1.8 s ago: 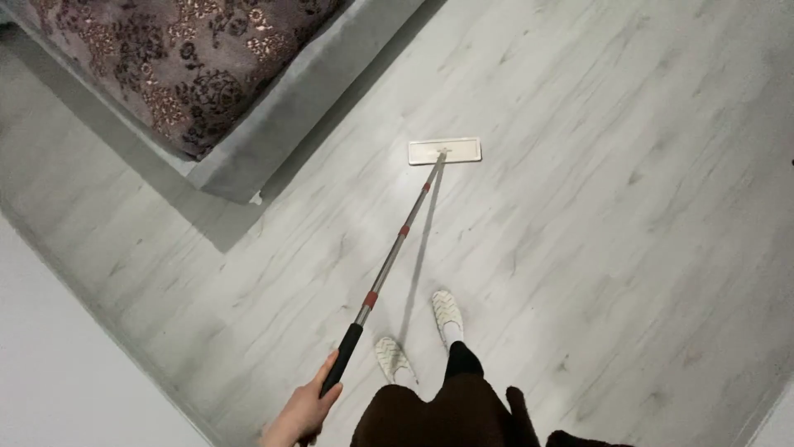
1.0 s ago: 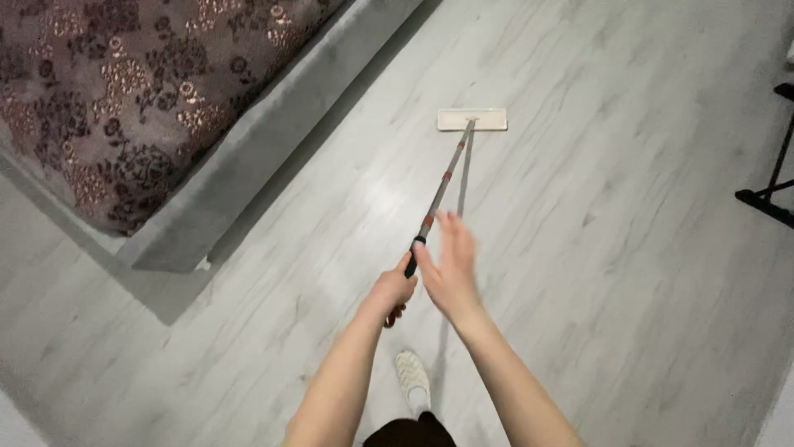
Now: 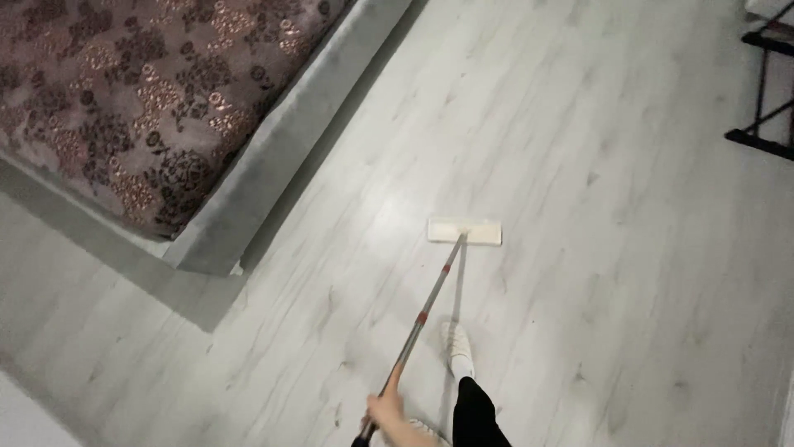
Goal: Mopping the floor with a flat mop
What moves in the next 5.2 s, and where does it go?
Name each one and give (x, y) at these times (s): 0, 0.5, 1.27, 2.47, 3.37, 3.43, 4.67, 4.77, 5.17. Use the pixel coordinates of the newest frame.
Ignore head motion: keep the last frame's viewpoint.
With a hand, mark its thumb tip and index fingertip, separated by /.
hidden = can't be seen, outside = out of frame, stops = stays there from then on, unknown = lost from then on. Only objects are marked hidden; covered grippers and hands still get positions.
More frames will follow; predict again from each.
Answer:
flat mop with metal pole and white head: (422, 318) (465, 243) (583, 146) (517, 272) (638, 196) (636, 200) (682, 254) (693, 242) (782, 183)
right hand: (375, 390)/(403, 356) (424, 292)/(447, 282) (559, 206)/(566, 190) (464, 323)/(491, 307) (609, 260)/(618, 236) (607, 265)/(617, 240) (659, 331)/(667, 295) (673, 315)/(681, 282) (738, 260)/(748, 230)

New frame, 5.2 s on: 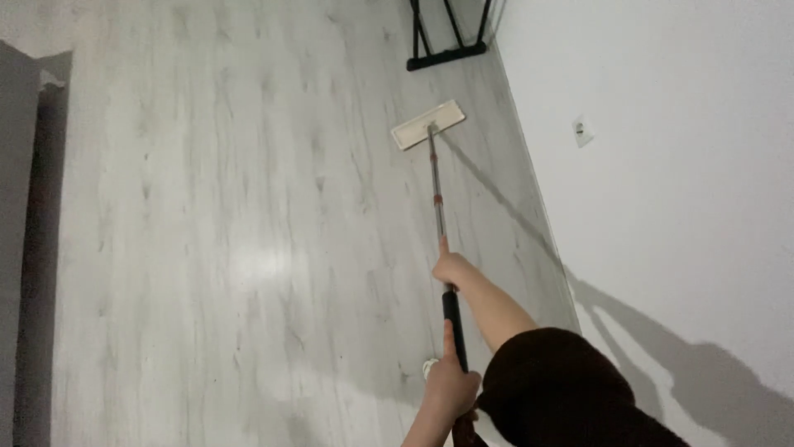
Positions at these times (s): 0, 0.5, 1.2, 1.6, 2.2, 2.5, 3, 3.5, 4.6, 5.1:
flat mop with metal pole and white head: (438, 200) (451, 234) (382, 329) (367, 312) (381, 257) (342, 313) outside (256, 395) outside outside
left hand: (466, 380)/(442, 324) (425, 433)/(419, 368) outside outside (368, 410)/(370, 371) outside unknown
right hand: (443, 274)/(446, 237) (429, 312)/(446, 274) (332, 385)/(372, 353) (322, 395)/(357, 357) (376, 306)/(392, 272) (337, 375)/(355, 338) outside outside/(264, 436) outside outside

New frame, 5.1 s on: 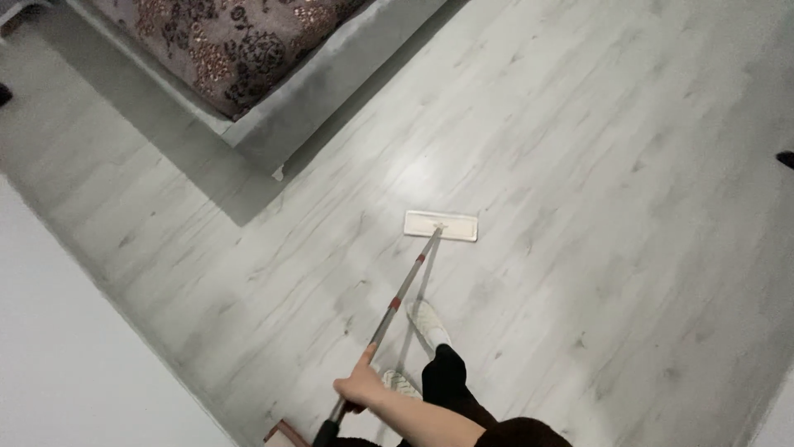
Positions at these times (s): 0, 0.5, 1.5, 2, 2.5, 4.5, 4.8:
flat mop with metal pole and white head: (395, 303) (410, 190) (393, 234) (405, 293) (362, 214) (271, 379) (248, 376)
right hand: (342, 383)/(381, 344) (401, 259)/(415, 226) (392, 322)/(399, 276) (420, 396)/(418, 337) (397, 275)/(385, 239) (344, 409)/(340, 395) (323, 396)/(295, 375)

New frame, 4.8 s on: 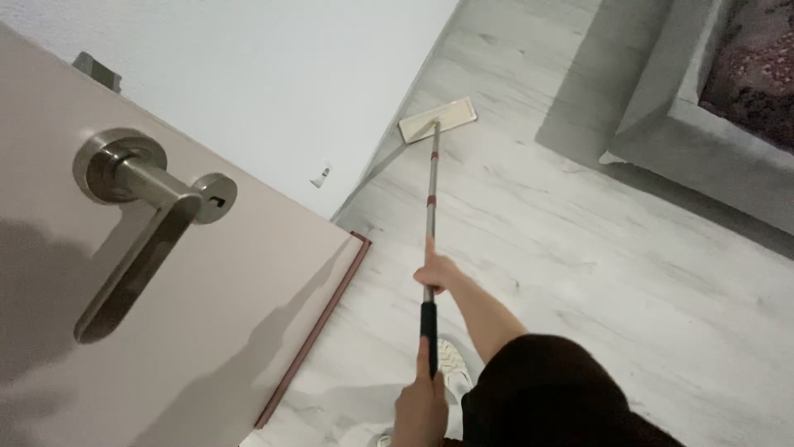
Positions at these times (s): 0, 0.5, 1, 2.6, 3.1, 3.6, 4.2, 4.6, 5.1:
flat mop with metal pole and white head: (432, 201) (437, 282) (556, 345) (460, 353) (419, 375) outside outside outside (405, 396)
right hand: (424, 280)/(432, 238) (406, 386)/(420, 339) (508, 419)/(531, 376) (381, 417)/(425, 379) outside/(380, 422) outside outside outside outside/(376, 403)

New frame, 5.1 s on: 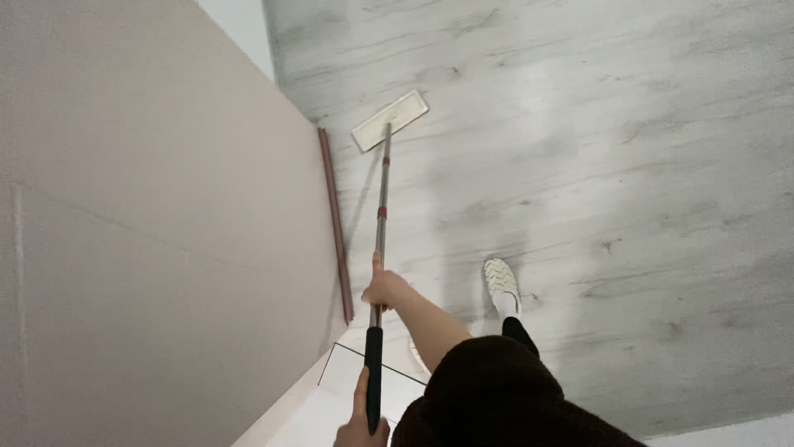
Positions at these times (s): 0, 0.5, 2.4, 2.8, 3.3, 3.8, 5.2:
flat mop with metal pole and white head: (381, 214) (421, 230) (429, 270) (414, 306) (551, 274) (730, 343) (423, 299)
left hand: (379, 420)/(363, 365) (444, 439)/(421, 378) outside/(371, 431) outside outside/(505, 419) (599, 437)/(634, 403) unknown
right hand: (371, 295)/(380, 249) (414, 311)/(417, 273) (390, 349)/(414, 315) (398, 345)/(413, 320) (516, 306)/(531, 291) (654, 356)/(678, 348) (369, 365)/(407, 330)

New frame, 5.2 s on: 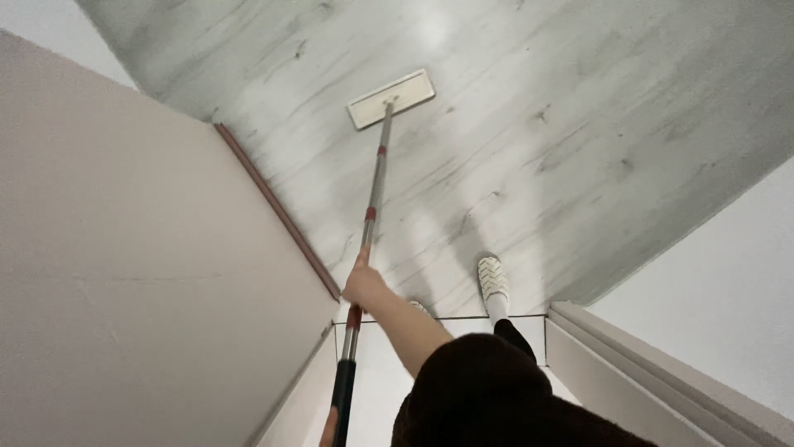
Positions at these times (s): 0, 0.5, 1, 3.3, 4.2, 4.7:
flat mop with metal pole and white head: (371, 214) (414, 260) (515, 122) (517, 134) (492, 170) (423, 305)
right hand: (347, 298)/(371, 251) (399, 344)/(410, 291) (491, 181)/(509, 149) (477, 183)/(497, 186) (445, 246)/(472, 212) (360, 406)/(401, 354)

